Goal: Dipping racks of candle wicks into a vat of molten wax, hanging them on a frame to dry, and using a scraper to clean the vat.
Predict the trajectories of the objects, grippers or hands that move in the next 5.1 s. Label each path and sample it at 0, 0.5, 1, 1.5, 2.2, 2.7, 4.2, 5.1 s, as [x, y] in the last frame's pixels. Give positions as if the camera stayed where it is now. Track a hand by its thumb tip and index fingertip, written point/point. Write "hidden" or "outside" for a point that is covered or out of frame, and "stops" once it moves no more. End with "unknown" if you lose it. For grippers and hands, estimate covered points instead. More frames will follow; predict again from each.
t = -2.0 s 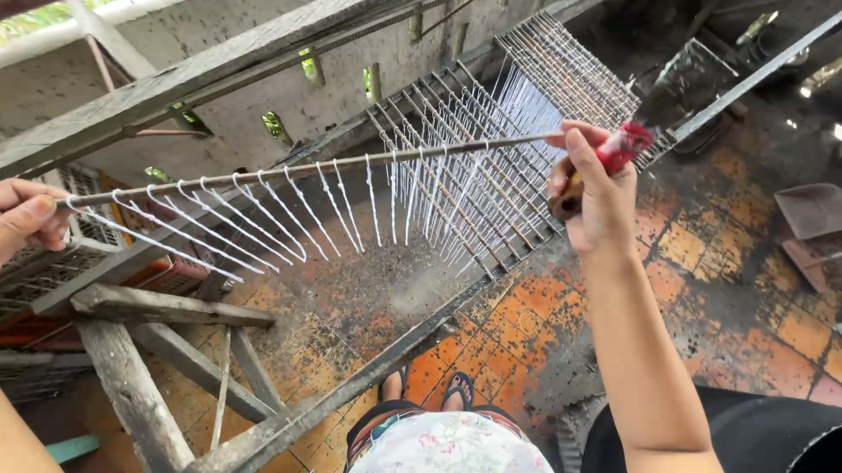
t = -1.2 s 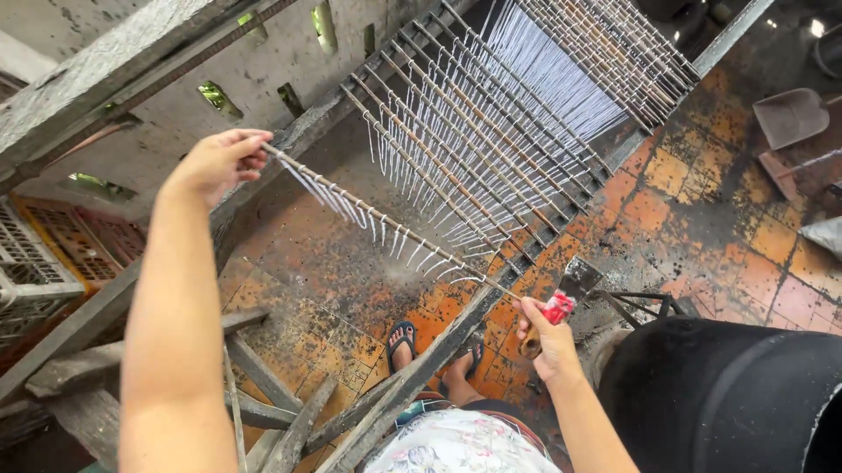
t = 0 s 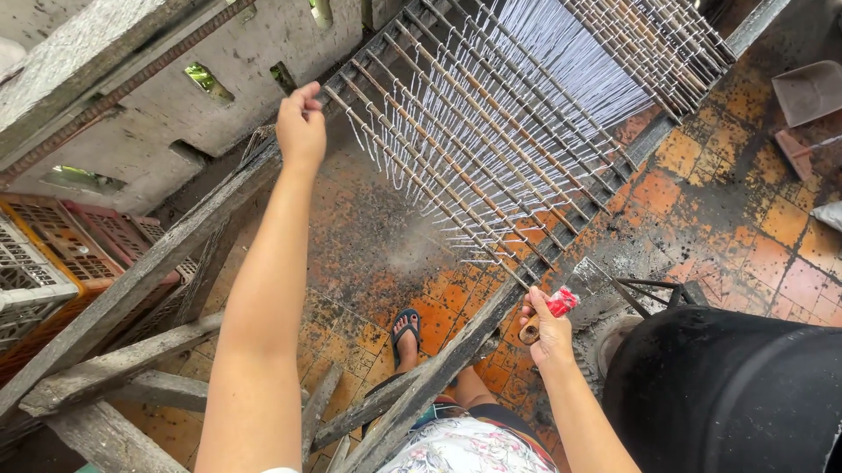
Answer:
scraper with red-wrapped wooden handle: [562, 302] [562, 302] [550, 298] [370, 237] [378, 239] [472, 316] outside outside
left hand: [309, 115]/[319, 88] [380, 188]/[393, 152] [425, 256]/[428, 250] [372, 254]/[367, 239] [375, 255]/[370, 248] [478, 340]/[478, 344] outside [783, 467]/[774, 458]
right hand: [532, 289]/[533, 293] [532, 288]/[535, 292] [540, 291]/[520, 299] [452, 290]/[440, 279] [519, 311]/[504, 306] outside/[654, 458] outside outside

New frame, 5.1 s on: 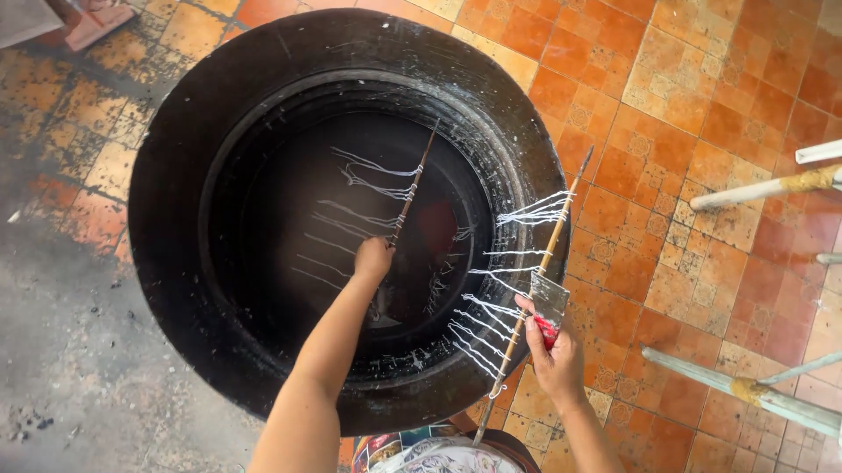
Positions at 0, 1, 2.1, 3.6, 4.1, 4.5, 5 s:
wooden rod with white wicks: [401, 217] [394, 221] [393, 222] [378, 282] [385, 291] [390, 295] [402, 288]
scraper with red-wrapped wooden handle: [545, 326] [573, 331] [591, 351] [427, 265] [447, 260] [455, 267] [468, 259]
left hand: [393, 249]/[386, 254] [388, 244]/[382, 250] [384, 245]/[379, 254] [342, 296]/[342, 289] [355, 312]/[350, 299] [392, 298]/[388, 286] [356, 311]/[351, 297]
right hand: [529, 324]/[524, 301] [558, 322]/[547, 319] [558, 327]/[563, 339] [422, 285]/[416, 269] [443, 283]/[435, 270] [449, 291]/[443, 276] [463, 286]/[453, 270]

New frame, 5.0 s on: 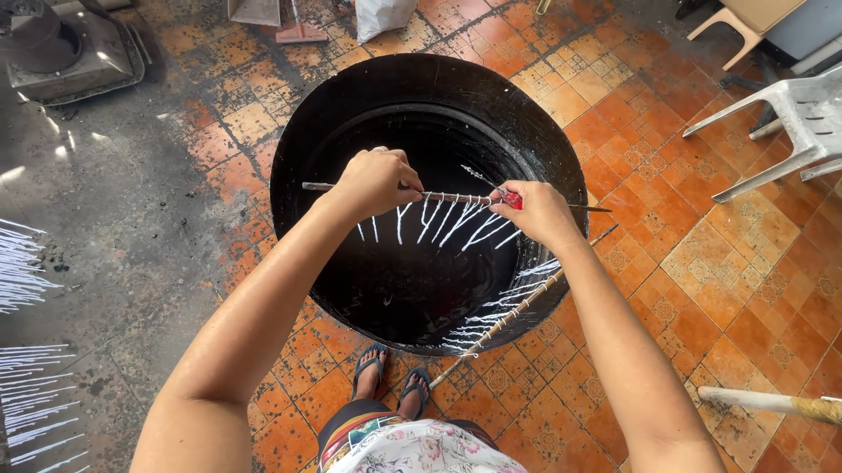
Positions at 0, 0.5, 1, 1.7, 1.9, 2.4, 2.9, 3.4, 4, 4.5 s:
wooden rod with white wicks: [455, 197] [456, 197] [461, 193] [481, 193] [480, 190] [470, 187] [472, 173] [478, 163] [473, 111] [464, 109]
scraper with red-wrapped wooden handle: [507, 196] [508, 195] [518, 193] [566, 187] [586, 185] [571, 191] [620, 200] [557, 215] [511, 218] [521, 197]
left hand: [419, 197]/[419, 189] [426, 199]/[427, 191] [360, 170]/[362, 159] [344, 178]/[350, 181] [341, 178]/[345, 180] [339, 173]/[345, 178] [336, 172]/[340, 175] [337, 167]/[342, 170] [311, 128]/[319, 134] [305, 135]/[316, 143]
right hand: [495, 213]/[493, 202] [496, 211]/[494, 202] [505, 209]/[504, 199] [546, 204]/[546, 191] [571, 200]/[570, 187] [556, 203]/[556, 192] [605, 195]/[617, 199] [548, 211]/[559, 211] [505, 224]/[517, 222] [514, 202]/[521, 205]

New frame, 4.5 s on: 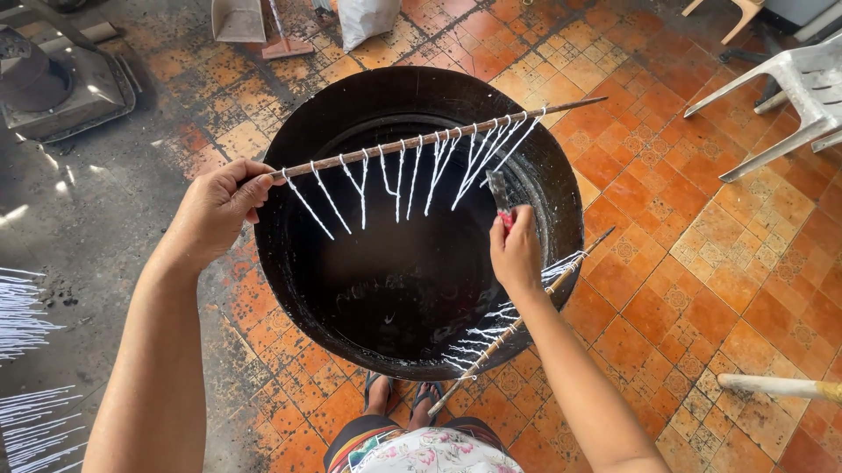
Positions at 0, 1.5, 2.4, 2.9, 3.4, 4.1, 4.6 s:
wooden rod with white wicks: [432, 137] [428, 137] [443, 146] [442, 145] [442, 147] [452, 152] [453, 150]
scraper with red-wrapped wooden handle: [505, 214] [458, 234] [457, 222] [458, 263] [478, 205] [457, 230] [456, 269]
left hand: [266, 180]/[280, 187] [267, 184]/[279, 188] [285, 193]/[295, 197] [286, 194]/[296, 197] [290, 197]/[300, 200] [292, 203]/[302, 206] [293, 203]/[303, 206]
right hand: [498, 220]/[506, 223] [459, 242]/[468, 239] [453, 228]/[463, 230] [456, 274]/[468, 266] [470, 208]/[481, 204] [455, 236]/[463, 238] [454, 277]/[466, 271]

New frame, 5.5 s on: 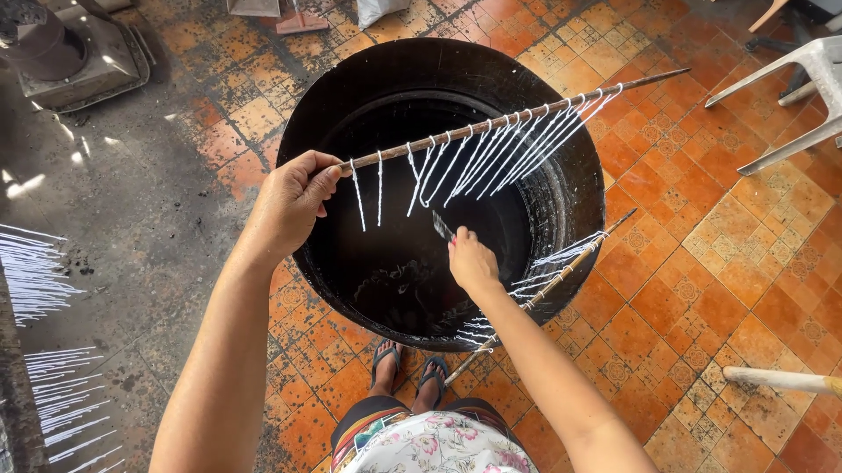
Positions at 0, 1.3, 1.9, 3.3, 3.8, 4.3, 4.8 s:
wooden rod with white wicks: [503, 121] [516, 125] [524, 122] [520, 125] [518, 123] [524, 125] [525, 145]
scraper with red-wrapped wooden handle: [451, 238] [456, 201] [431, 248] [515, 191] [473, 229] [474, 271] [616, 128]
left hand: [336, 168]/[344, 171] [352, 171]/[362, 175] [358, 170]/[367, 174] [366, 167]/[372, 170] [361, 168]/[368, 171] [361, 166]/[368, 170] [362, 176]/[371, 182]
right hand: [451, 245]/[461, 242] [448, 209]/[460, 205] [430, 256]/[441, 253] [484, 193]/[494, 179] [459, 235]/[468, 228] [479, 294]/[486, 280] [578, 136]/[575, 122]

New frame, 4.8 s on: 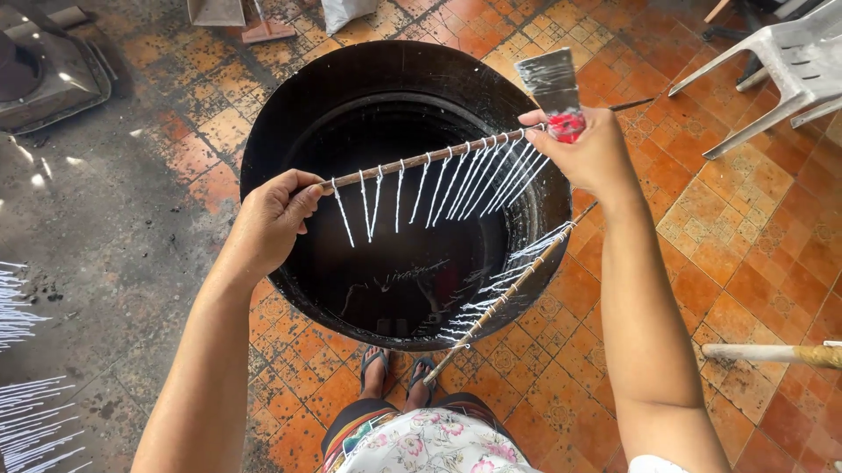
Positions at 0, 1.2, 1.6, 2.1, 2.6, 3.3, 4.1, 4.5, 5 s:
wooden rod with white wicks: [476, 145] [480, 149] [482, 150] [417, 148] outside outside outside outside outside
scraper with red-wrapped wooden handle: [563, 124] [531, 138] [553, 140] [643, 159] [278, 163] outside outside outside outside
left hand: [315, 185]/[326, 191] [320, 189]/[329, 194] [322, 189]/[330, 194] [239, 242]/[258, 244] outside unknown
right hand: [528, 133]/[524, 120] [501, 160]/[501, 145] [510, 144]/[515, 123] [598, 140]/[600, 138] [188, 169]/[209, 105] outside outside outside outside

